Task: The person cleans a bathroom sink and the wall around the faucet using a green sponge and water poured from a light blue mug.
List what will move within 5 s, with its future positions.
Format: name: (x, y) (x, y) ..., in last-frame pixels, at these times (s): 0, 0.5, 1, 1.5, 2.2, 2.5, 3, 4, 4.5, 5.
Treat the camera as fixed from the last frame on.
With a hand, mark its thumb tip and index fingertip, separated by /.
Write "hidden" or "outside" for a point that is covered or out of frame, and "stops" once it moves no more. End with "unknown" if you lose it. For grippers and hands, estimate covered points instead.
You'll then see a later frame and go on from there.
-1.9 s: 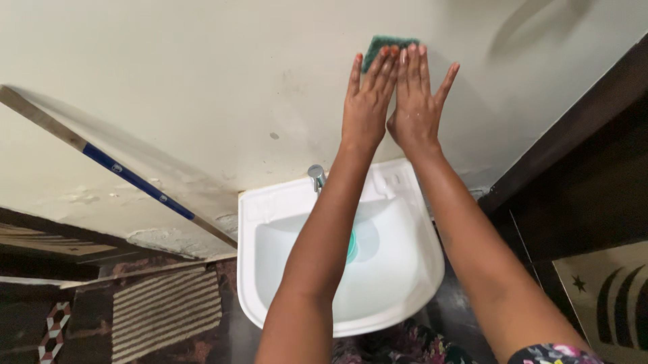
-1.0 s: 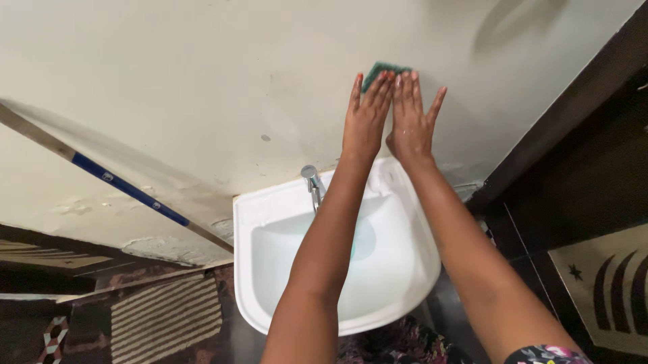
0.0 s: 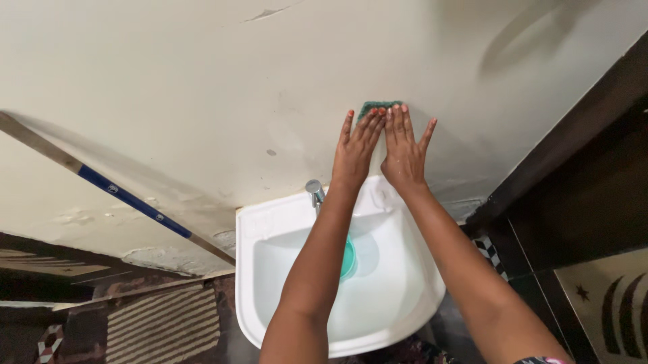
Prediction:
green sponge: (380, 112) (338, 113) (303, 108) (284, 120) (254, 132) (234, 135) (228, 146) (214, 147) (209, 158) (220, 170)
left hand: (368, 145)/(385, 112) (330, 146)/(343, 112) (301, 144)/(307, 109) (280, 154)/(288, 117) (258, 169)/(258, 130) (249, 175)/(241, 135) (236, 184)/(233, 145) (221, 185)/(218, 147) (214, 192)/(213, 156) (227, 205)/(224, 168)
right hand: (399, 147)/(392, 109) (368, 140)/(349, 107) (341, 133)/(314, 103) (323, 138)/(293, 113) (289, 145)/(260, 125) (276, 148)/(242, 127) (266, 158)/(235, 141) (253, 162)/(220, 142) (243, 169)/(214, 152) (252, 181)/(224, 165)

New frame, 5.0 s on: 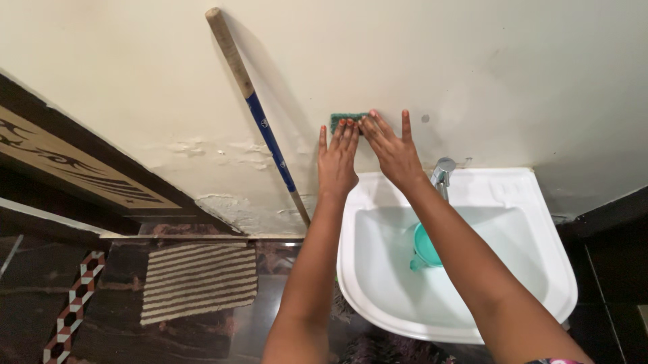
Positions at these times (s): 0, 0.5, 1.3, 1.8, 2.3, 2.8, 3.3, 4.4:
green sponge: (351, 123) (370, 120) (396, 107) (401, 120) (449, 77) (441, 89) (459, 65) (450, 89)
left hand: (343, 162)/(355, 123) (360, 159)/(378, 120) (382, 145)/(406, 108) (394, 158)/(414, 120) (435, 120)/(469, 76) (435, 133)/(464, 88) (447, 113)/(486, 63) (445, 134)/(477, 89)
right hand: (383, 143)/(362, 119) (402, 146)/(384, 119) (430, 140)/(415, 108) (439, 149)/(423, 119) (476, 113)/(476, 75) (474, 128)/(470, 86) (498, 103)/(492, 58) (483, 123)/(481, 85)

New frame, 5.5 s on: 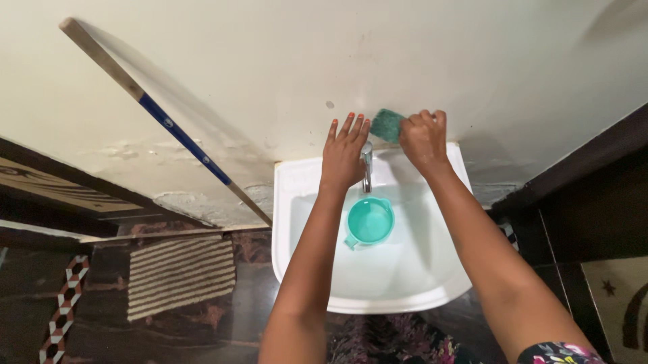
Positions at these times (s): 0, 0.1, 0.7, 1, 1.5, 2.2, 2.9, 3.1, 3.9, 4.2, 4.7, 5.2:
green sponge: (388, 125) (396, 139) (410, 195) (414, 232) (398, 238) (401, 231) stops
left hand: (353, 156)/(367, 120) (357, 167)/(364, 130) (356, 218)/(341, 194) (356, 236)/(344, 224) (357, 237)/(343, 221) (353, 238)/(343, 229) (340, 90)/(354, 79) (339, 10)/outside (347, 97)/(344, 64) (320, 119)/(349, 97) (331, 172)/(337, 143) (353, 191)/(351, 177)
right hand: (407, 128)/(405, 131) (414, 141)/(411, 141) (426, 204)/(423, 203) (423, 228)/(423, 230) (402, 240)/(396, 235) (363, 206)/(359, 208) (374, 85)/(354, 76) unknown

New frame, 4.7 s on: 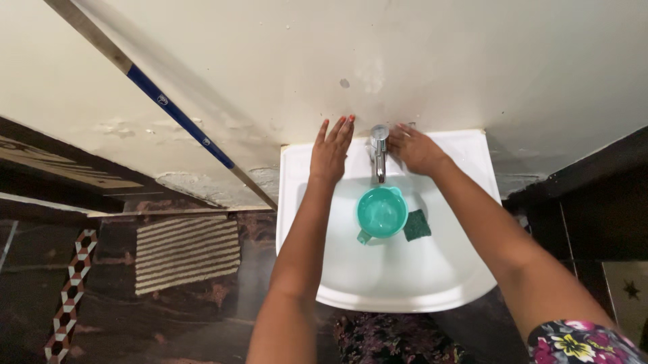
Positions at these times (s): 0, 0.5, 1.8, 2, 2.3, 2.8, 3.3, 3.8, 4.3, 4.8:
left hand: (344, 153)/(352, 123) (366, 174)/(364, 160) (278, 75)/(289, 72) (294, 110)/(301, 109) (329, 140)/(338, 135) (385, 190)/(390, 192) (362, 166)/(378, 164) (396, 16)/outside (378, 108)/(395, 74) (369, 197)/(358, 169)
right hand: (401, 155)/(388, 147) (386, 191)/(382, 188) (338, 40)/(325, 34) (354, 62)/(339, 55) (396, 109)/(390, 110) (391, 193)/(389, 192) (413, 171)/(408, 168) outside (416, 102)/(451, 108) (390, 181)/(394, 160)

